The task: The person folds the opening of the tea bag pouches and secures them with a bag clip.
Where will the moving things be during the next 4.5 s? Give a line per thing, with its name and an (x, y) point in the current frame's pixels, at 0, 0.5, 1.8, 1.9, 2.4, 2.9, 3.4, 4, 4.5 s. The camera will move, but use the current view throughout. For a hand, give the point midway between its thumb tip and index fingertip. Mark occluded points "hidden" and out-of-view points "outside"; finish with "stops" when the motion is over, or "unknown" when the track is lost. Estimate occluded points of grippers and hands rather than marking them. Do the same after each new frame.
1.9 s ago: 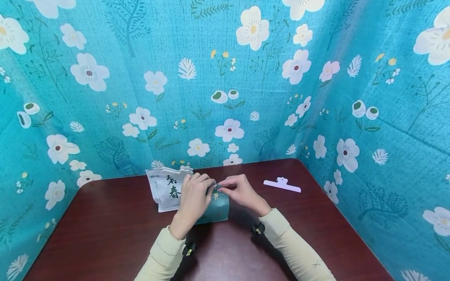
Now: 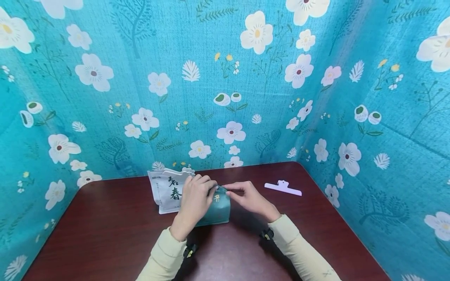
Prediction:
lavender bag clip: (283, 187) (283, 187) (280, 187) (280, 186) (279, 187) (270, 188) (252, 193) (241, 190) (237, 190)
right hand: (228, 191) (257, 184) (286, 185) (286, 185) (285, 185) (276, 188) (258, 193) (246, 189) (243, 189)

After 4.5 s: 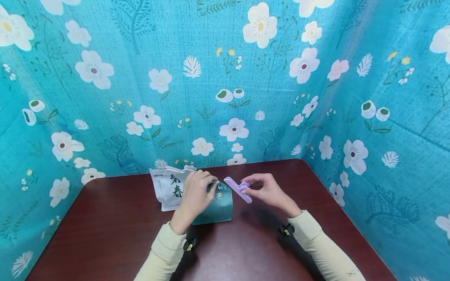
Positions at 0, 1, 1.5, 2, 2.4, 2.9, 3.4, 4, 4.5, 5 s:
lavender bag clip: (239, 189) (238, 190) (238, 190) (238, 190) (238, 189) (233, 189) (231, 187) (229, 186) (227, 186) (225, 185)
left hand: (222, 182) (222, 182) (222, 182) (222, 182) (222, 182) (222, 181) (218, 180) (217, 178) (216, 176) (210, 179)
right hand: (246, 188) (244, 190) (244, 189) (244, 189) (243, 188) (239, 188) (236, 186) (234, 184) stops

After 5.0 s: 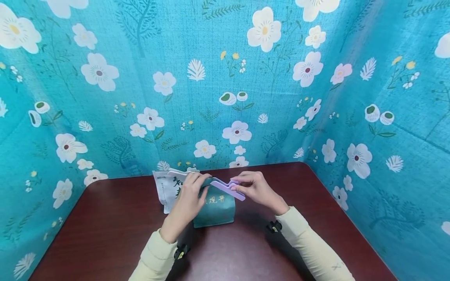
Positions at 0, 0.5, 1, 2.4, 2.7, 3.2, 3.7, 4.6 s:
green tea pouch: (214, 205) (212, 205) (213, 205) (213, 204) (214, 204) (214, 205) (214, 205) (229, 198)
lavender bag clip: (229, 188) (226, 189) (226, 188) (223, 187) (223, 186) (223, 186) (221, 183) (232, 176)
left hand: (214, 182) (210, 182) (210, 183) (210, 184) (210, 183) (211, 183) (210, 184) (228, 177)
right hand: (234, 185) (232, 185) (232, 185) (230, 183) (229, 181) (230, 181) (218, 186) (237, 179)

